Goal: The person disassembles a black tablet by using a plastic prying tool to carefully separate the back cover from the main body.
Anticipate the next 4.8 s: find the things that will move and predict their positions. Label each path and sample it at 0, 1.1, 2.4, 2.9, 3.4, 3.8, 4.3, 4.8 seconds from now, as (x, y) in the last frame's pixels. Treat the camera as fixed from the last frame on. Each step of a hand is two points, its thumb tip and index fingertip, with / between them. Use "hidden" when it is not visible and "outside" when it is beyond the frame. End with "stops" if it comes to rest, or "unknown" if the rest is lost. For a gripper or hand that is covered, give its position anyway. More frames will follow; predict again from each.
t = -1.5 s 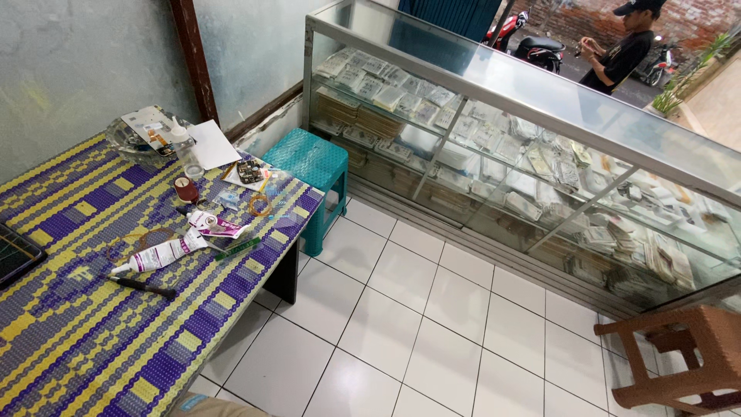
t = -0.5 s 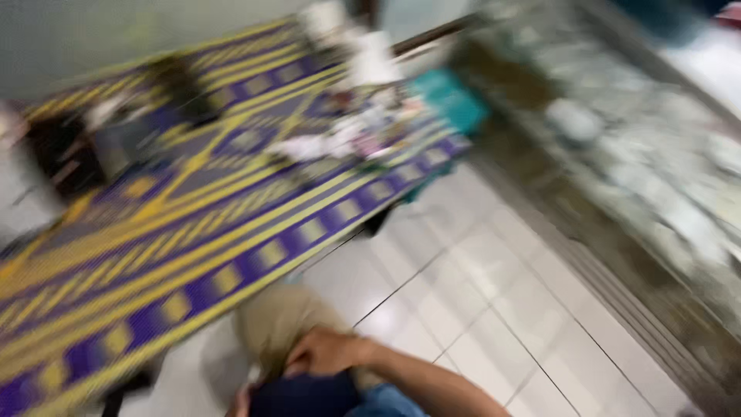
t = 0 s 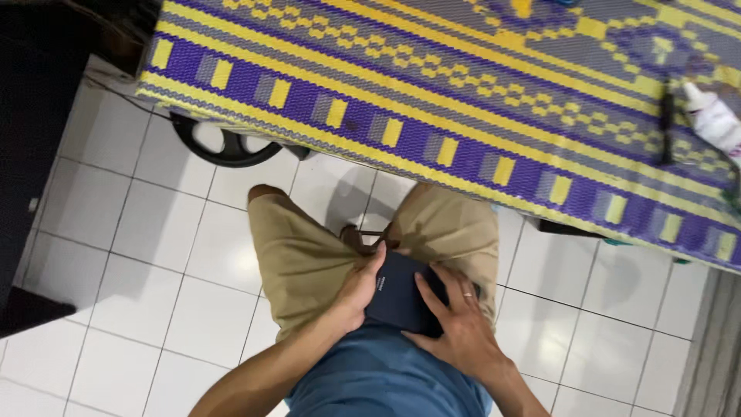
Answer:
black tablet: (404, 294) (404, 300) (403, 318) (405, 330) (407, 342) (407, 333) (405, 327) (405, 326)
left hand: (386, 247)/(399, 259) (389, 264)/(410, 265) (399, 321)/(411, 312) (396, 333)/(407, 325) (403, 354)/(408, 340) (392, 345)/(399, 332) (388, 333)/(394, 328) (384, 328)/(392, 321)
right hand: (406, 336)/(418, 279) (403, 344)/(409, 298) (429, 331)/(418, 316) (435, 340)/(419, 328) (421, 360)/(417, 336) (426, 352)/(419, 331) (429, 342)/(420, 327) (433, 341)/(422, 326)

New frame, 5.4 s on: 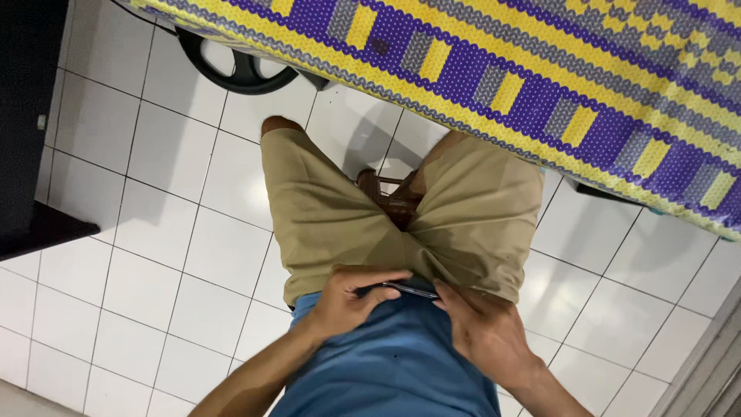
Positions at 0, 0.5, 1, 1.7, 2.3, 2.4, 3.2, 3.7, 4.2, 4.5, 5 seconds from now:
black tablet: (415, 288) (432, 290) (430, 290) (430, 289) (428, 274) (431, 275) (427, 271) (412, 274) (405, 266) stops
left hand: (396, 294)/(406, 280) (391, 283)/(405, 281) (397, 285)/(409, 276) (405, 288)/(413, 271) (416, 266)/(434, 261) (414, 263)/(439, 259) (433, 287)/(437, 268) (413, 284)/(414, 272) (411, 280)/(427, 255) (414, 280)/(431, 251) (416, 281)/(444, 246)
right hand: (446, 307)/(438, 290) (419, 295)/(414, 283) (433, 301)/(414, 290) (432, 300)/(426, 282) (444, 274)/(437, 254) (449, 273)/(440, 248) (440, 288)/(433, 270) (438, 299)/(428, 272) (454, 299)/(423, 280) (456, 300)/(423, 279) (455, 297)/(422, 268)

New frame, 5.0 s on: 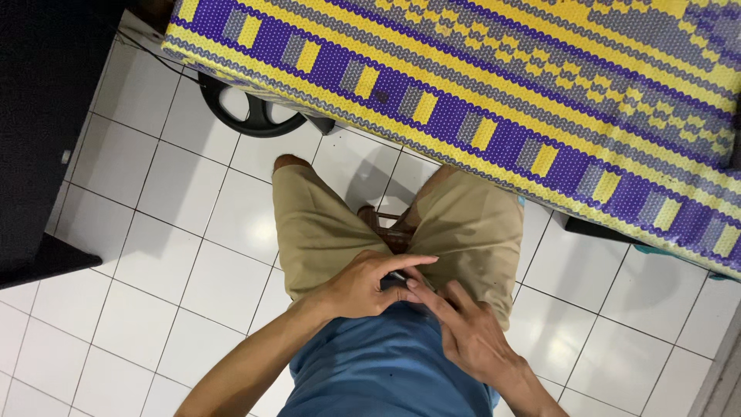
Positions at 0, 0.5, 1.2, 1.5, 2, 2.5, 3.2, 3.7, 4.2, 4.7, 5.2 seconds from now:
black tablet: (405, 284) (423, 291) (436, 283) (437, 284) (444, 280) (436, 281) (426, 294) (427, 297) (430, 300) (408, 307) (396, 300)
left hand: (413, 299)/(437, 265) (428, 296)/(446, 248) (406, 251)/(416, 249) (407, 251)/(416, 249) (405, 248)/(414, 243) (398, 249)/(410, 240) (413, 289)/(424, 285) (421, 296)/(433, 290) (431, 302)/(439, 290) (425, 317)/(445, 309) (423, 314)/(422, 315)
right hand: (449, 317)/(418, 287) (454, 306)/(435, 274) (474, 288)/(466, 261) (474, 289)/(463, 263) (485, 288)/(495, 255) (480, 295)/(482, 266) (462, 307)/(446, 292) (443, 306)/(433, 301) (455, 311)/(439, 300) (456, 331)/(441, 308) (446, 326)/(436, 309)

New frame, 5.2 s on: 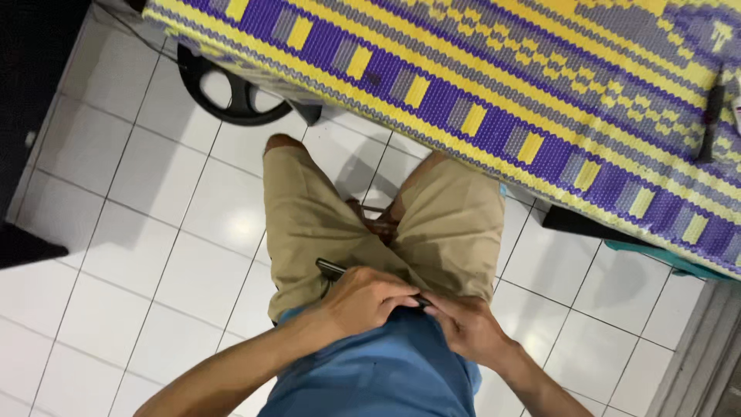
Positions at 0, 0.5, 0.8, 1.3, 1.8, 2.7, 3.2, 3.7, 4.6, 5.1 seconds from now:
black tablet: (382, 287) (387, 290) (389, 293) (377, 290) (360, 291) (389, 306) (405, 300) (412, 309) (433, 304) (414, 303)
left hand: (410, 300)/(408, 302) (382, 294)/(402, 292) (367, 296)/(382, 301) (359, 296)/(371, 285) (341, 296)/(354, 281) (372, 305)/(393, 303) (397, 305)/(411, 297) (401, 311)/(417, 307) (414, 303)/(425, 297) (391, 297)/(406, 300)
right hand: (431, 313)/(422, 296) (415, 307)/(404, 293) (405, 308)/(404, 297) (399, 307)/(410, 303) (385, 301)/(389, 301) (424, 327)/(413, 302) (451, 322)/(440, 300) (430, 323)/(424, 307) (478, 335)/(468, 309) (445, 317)/(436, 306)

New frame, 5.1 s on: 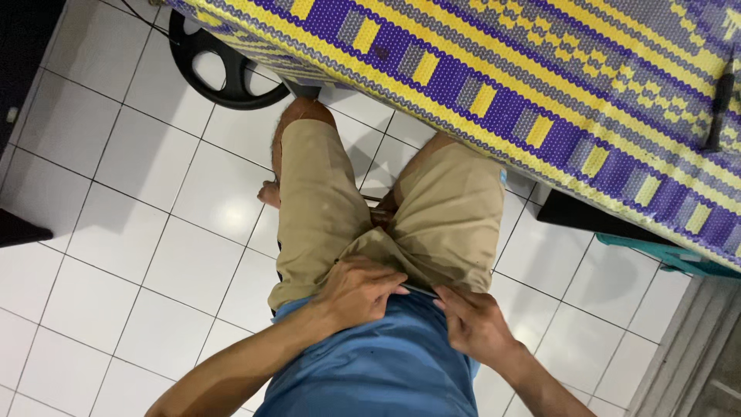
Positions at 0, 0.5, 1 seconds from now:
black tablet: (415, 291) (412, 285) (385, 276)
left hand: (392, 284)/(407, 287) (403, 292)/(411, 284) (373, 286)/(379, 274)
right hand: (445, 305)/(437, 294) (433, 304)/(425, 286) (413, 305)/(407, 279)

